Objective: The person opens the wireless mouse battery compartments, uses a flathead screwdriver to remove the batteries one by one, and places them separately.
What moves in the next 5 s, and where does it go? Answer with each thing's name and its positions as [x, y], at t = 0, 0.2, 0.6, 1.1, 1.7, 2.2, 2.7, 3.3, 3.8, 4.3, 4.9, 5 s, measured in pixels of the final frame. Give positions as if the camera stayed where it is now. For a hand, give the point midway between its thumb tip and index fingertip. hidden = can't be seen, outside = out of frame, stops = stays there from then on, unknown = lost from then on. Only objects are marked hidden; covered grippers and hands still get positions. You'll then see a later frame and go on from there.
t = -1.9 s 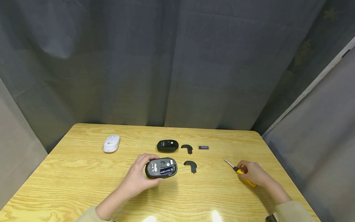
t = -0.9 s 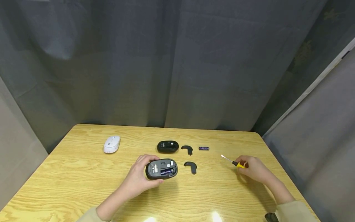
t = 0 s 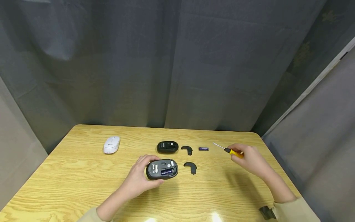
black wireless mouse: [162, 170] [163, 170] [164, 171] [166, 171] [167, 171] [167, 171] [167, 172] [167, 173] [168, 174] [167, 171] [166, 168] [167, 168]
yellow-handled flathead screwdriver: [231, 152] [229, 150] [223, 148] [213, 153] [205, 161] [200, 168] [198, 170] [197, 172] [197, 174] [199, 169] stops
dark blue AA battery: [168, 172] [169, 173] [170, 174] [172, 174] [173, 173] [173, 174] [173, 175] [174, 177] [175, 177] [174, 175] [171, 169] [171, 169]
right hand: [233, 151] [231, 149] [225, 148] [216, 153] [210, 160] [204, 169] [202, 169] [202, 171] [201, 172] [203, 168] stops

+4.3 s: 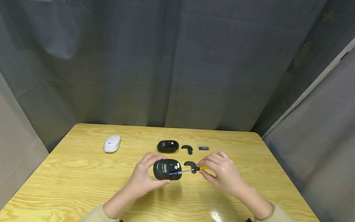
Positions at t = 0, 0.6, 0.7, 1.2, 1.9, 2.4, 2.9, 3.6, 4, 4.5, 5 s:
yellow-handled flathead screwdriver: [200, 168] [200, 166] [199, 166] [197, 166] [210, 161] [225, 153] [232, 152] [235, 157] [235, 160] [234, 164] [233, 164]
dark blue AA battery: [174, 173] [172, 168] [172, 168] [173, 167] [170, 167] [169, 168] stops
left hand: [174, 169] [171, 164] [171, 163] [171, 163] [169, 163] [168, 165] stops
right hand: [203, 167] [202, 165] [201, 166] [200, 166] [212, 160] [226, 153] [234, 152] [237, 157] [237, 159] [237, 163] [236, 163]

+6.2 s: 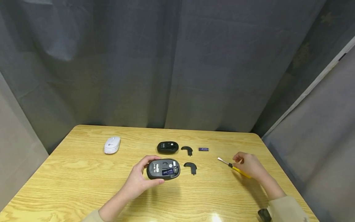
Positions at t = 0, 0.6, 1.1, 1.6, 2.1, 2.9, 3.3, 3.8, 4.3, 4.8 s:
black wireless mouse: [164, 170] [164, 169] [165, 169] [165, 168] [167, 169] [171, 171] [172, 173] [172, 173] [170, 170] [167, 164]
dark blue AA battery: [169, 171] [169, 172] [170, 170] [171, 170] [173, 171] [177, 175] [178, 176] [179, 176] [181, 173] [191, 164]
left hand: [168, 168] [169, 168] [169, 167] [170, 167] [172, 167] [176, 170] [177, 171] [177, 171] [175, 168] [172, 163]
right hand: [237, 160] [234, 151] [228, 146] [216, 149] [201, 157] [187, 170] [187, 174] [188, 175] [192, 171] [202, 164]

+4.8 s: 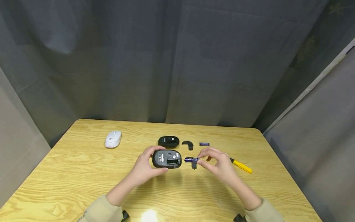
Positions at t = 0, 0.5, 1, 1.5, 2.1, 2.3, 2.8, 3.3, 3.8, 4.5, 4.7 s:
dark blue AA battery: [191, 160] [201, 155] [207, 157] [207, 159] [207, 161] stops
left hand: [172, 158] [171, 155] [172, 155] [173, 155] [172, 158] [173, 158] [173, 158] [171, 157] [169, 155] [160, 147] [157, 144]
right hand: [202, 159] [211, 155] [217, 156] [216, 156] [215, 160] [215, 161] [215, 160] [214, 159] [213, 153] [201, 141] [197, 139]

